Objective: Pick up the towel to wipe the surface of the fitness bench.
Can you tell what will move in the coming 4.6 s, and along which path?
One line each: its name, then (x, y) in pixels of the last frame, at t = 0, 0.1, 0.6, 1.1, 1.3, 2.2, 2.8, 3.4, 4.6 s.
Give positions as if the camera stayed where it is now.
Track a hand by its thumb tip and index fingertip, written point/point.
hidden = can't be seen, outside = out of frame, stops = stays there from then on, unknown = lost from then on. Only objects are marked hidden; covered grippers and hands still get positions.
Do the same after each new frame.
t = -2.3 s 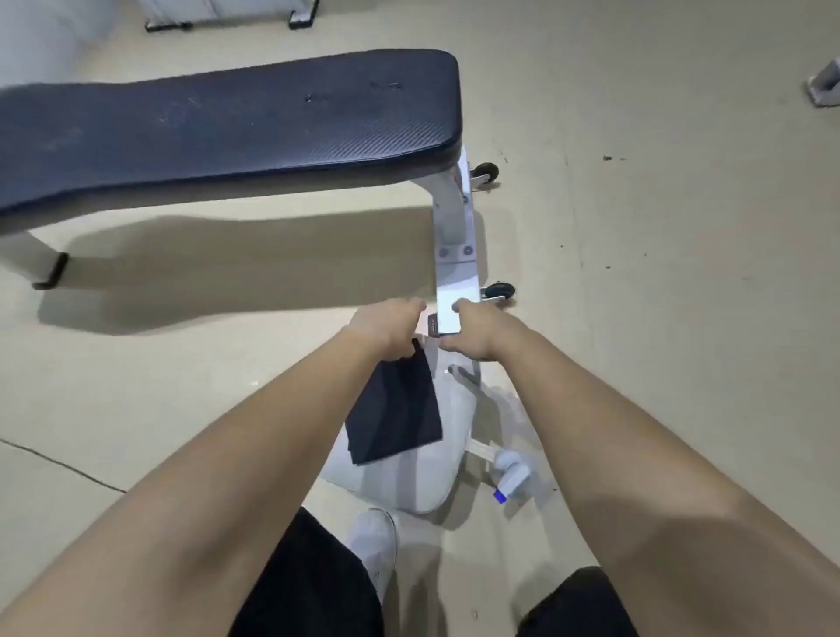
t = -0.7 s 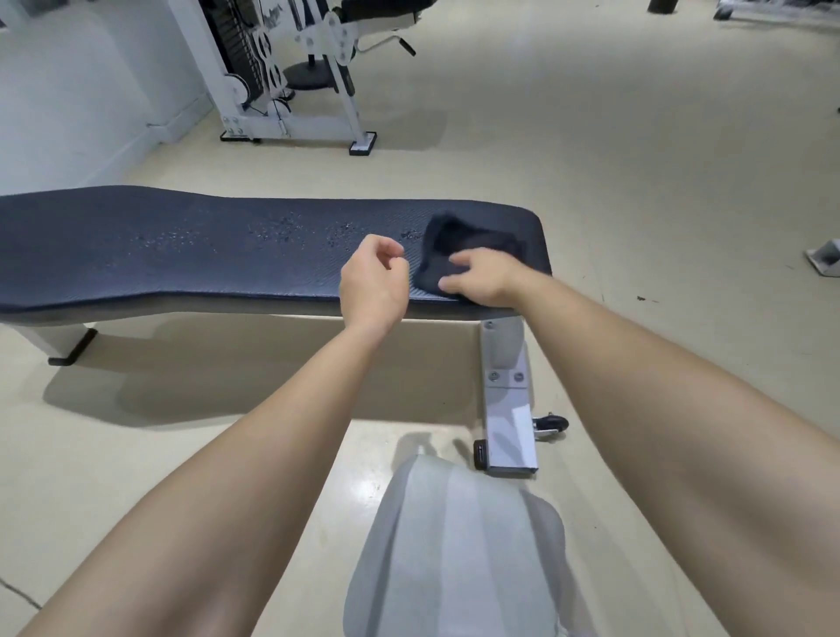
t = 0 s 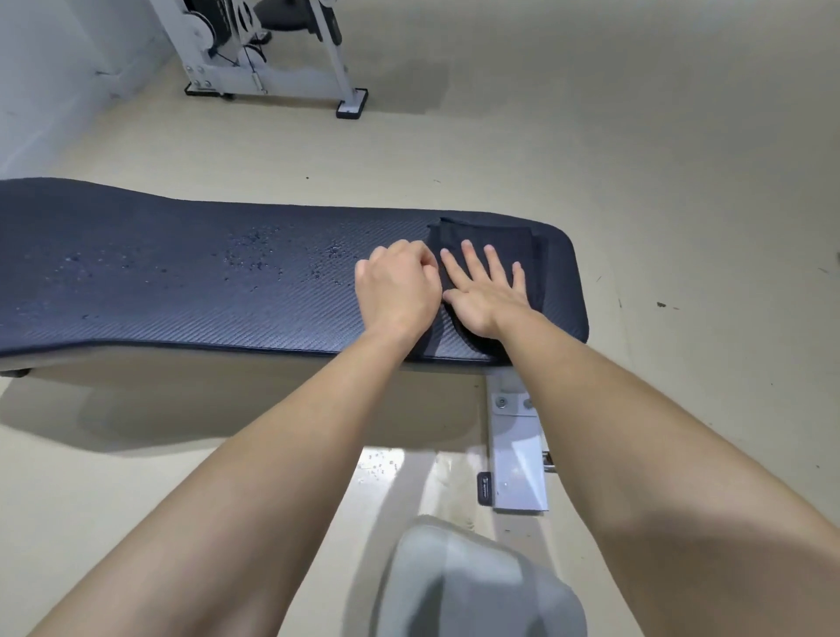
black towel: (488, 269) (492, 254) (398, 288) (572, 291) (573, 286) (511, 218) (566, 304) (378, 340) (573, 323)
left hand: (418, 264)/(431, 270) (421, 257)/(435, 263) (338, 298)/(346, 273) (578, 301)/(576, 295) (527, 284)/(523, 268) (505, 248)/(495, 245) (524, 296)/(509, 283) (390, 383)/(401, 371) (569, 349)/(589, 355)
right hand: (454, 289)/(448, 250) (458, 273)/(462, 231) (360, 341)/(338, 297) (558, 345)/(554, 288) (553, 307)/(575, 271) (501, 218)/(497, 235) (568, 316)/(587, 286) (398, 383)/(351, 347) (609, 341)/(573, 318)

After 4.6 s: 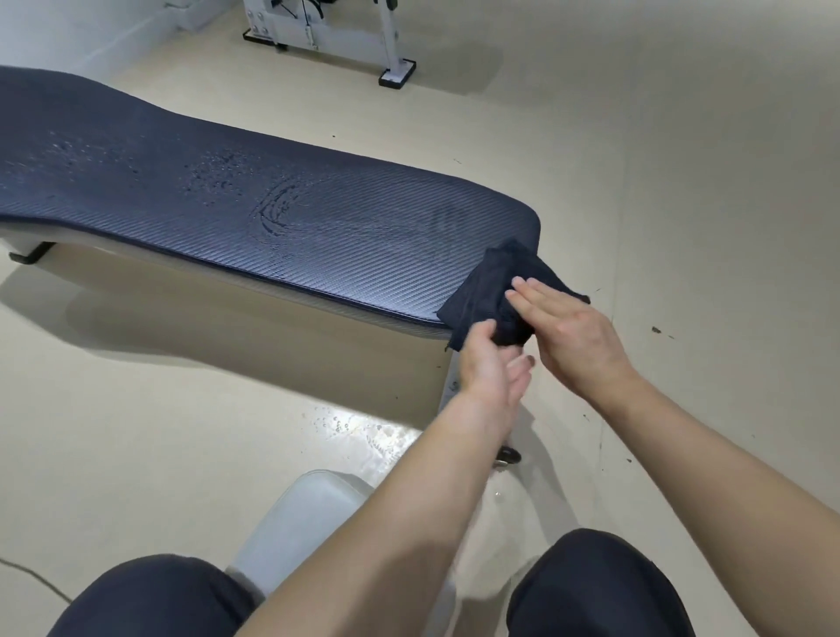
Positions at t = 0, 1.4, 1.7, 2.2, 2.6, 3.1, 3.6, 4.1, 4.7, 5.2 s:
black towel: (501, 293) (217, 251) (165, 239) (270, 269) (146, 232) (223, 218) (446, 249) (284, 183) (143, 175) (388, 201)
left hand: (493, 321)/(518, 333) (194, 238)/(207, 275) (147, 231)/(160, 263) (246, 254)/(260, 284) (122, 222)/(131, 254) (261, 213)/(235, 183) (488, 300)/(495, 270) (314, 188)/(306, 152) (186, 169)/(158, 148) (430, 212)/(419, 177)
right hand: (546, 326)/(513, 294) (320, 264)/(314, 238) (317, 264)/(312, 240) (302, 259)/(313, 234) (302, 259)/(314, 223) (302, 250)/(315, 206) (455, 229)/(442, 218) (341, 233)/(362, 200) (291, 215)/(303, 176) (440, 195)/(462, 163)

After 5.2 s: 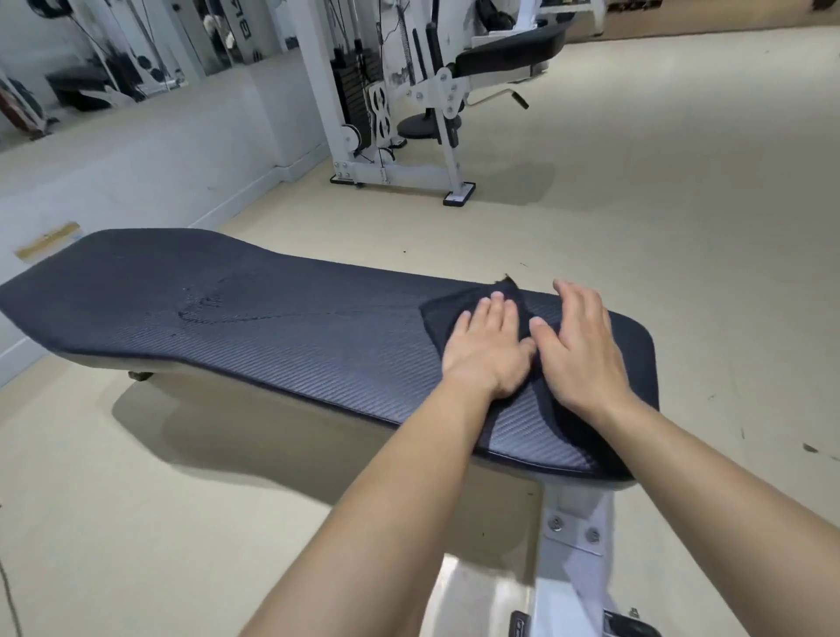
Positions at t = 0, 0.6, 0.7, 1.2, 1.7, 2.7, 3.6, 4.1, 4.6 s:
black towel: (475, 323) (369, 351) (337, 342) (244, 294) (207, 264) (94, 234) (150, 284) (257, 298) (106, 281)
left hand: (522, 333)/(506, 297) (401, 383)/(412, 333) (370, 370)/(379, 322) (282, 312)/(282, 273) (249, 279)/(236, 248) (125, 254)/(120, 227) (202, 303)/(184, 266) (291, 339)/(282, 286) (146, 308)/(138, 273)
right hand: (538, 319)/(556, 284) (383, 366)/(395, 328) (348, 359)/(362, 319) (250, 297)/(266, 274) (221, 265)/(228, 247) (97, 238)/(114, 225) (174, 288)/(186, 268) (266, 310)/(284, 283) (111, 291)/(134, 269)

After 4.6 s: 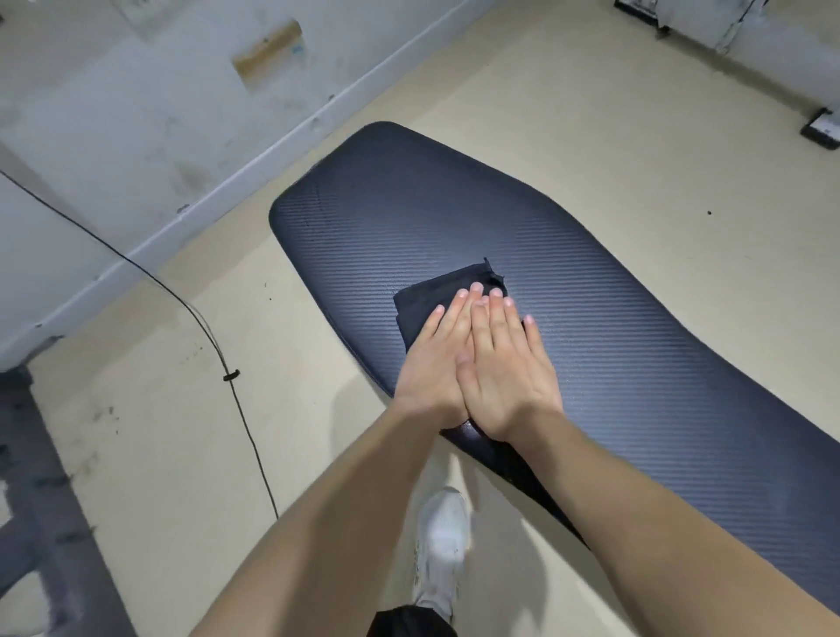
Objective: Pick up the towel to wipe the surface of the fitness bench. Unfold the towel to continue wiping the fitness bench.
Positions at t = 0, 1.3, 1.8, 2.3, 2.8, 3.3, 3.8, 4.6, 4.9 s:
black towel: (446, 302) (419, 330) (786, 441) outside outside outside outside hidden outside
left hand: (489, 362)/(486, 298) (471, 378)/(460, 313) (812, 512)/outside outside outside outside outside unknown
right hand: (469, 348)/(487, 297) (460, 371)/(470, 317) outside outside outside outside unknown

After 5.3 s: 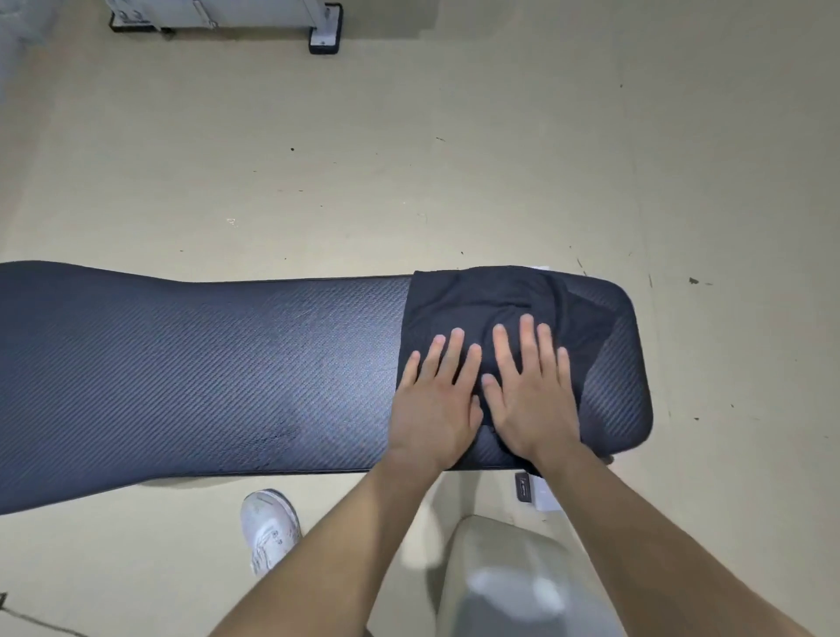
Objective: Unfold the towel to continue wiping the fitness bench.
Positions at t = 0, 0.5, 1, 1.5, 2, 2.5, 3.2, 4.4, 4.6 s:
black towel: (499, 339) (269, 331) (397, 331) (561, 348) (252, 351) outside outside (172, 384) (187, 378)
left hand: (471, 399)/(466, 352) (228, 391)/(199, 352) (410, 392)/(375, 354) (533, 431)/(524, 375) (225, 411)/(204, 370) outside outside (183, 438)/(165, 419) (201, 452)/(171, 406)
right hand: (491, 377)/(504, 331) (247, 365)/(253, 314) (425, 371)/(418, 325) (551, 411)/(555, 365) (233, 390)/(233, 347) outside outside (202, 422)/(173, 388) (206, 421)/(191, 374)

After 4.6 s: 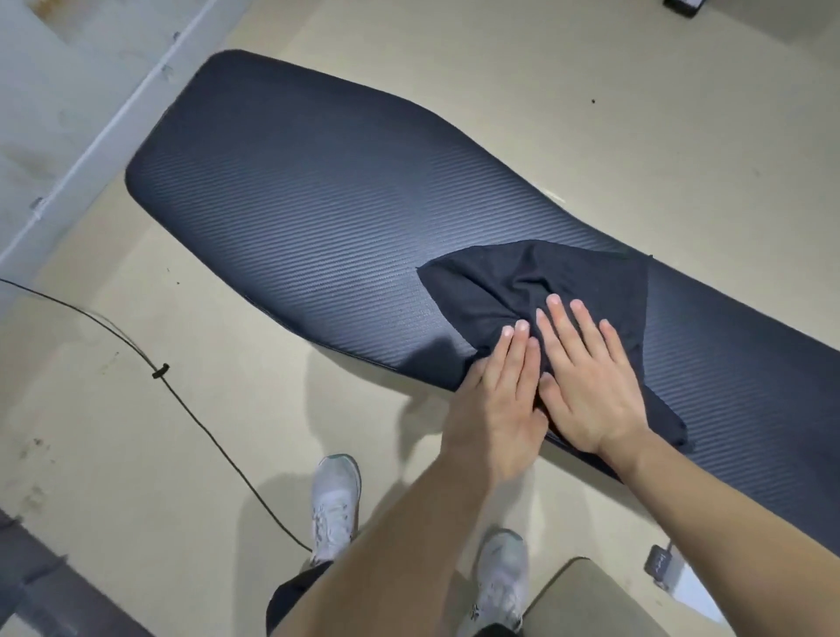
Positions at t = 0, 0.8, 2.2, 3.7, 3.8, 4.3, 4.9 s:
black towel: (551, 322) (275, 117) outside outside outside outside (838, 552)
left hand: (534, 402)/(522, 340) (252, 153)/(238, 112) outside (820, 544)/outside outside outside (807, 557)/outside
right hand: (549, 375)/(545, 316) (255, 134)/(275, 94) outside outside outside outside (810, 560)/(818, 602)

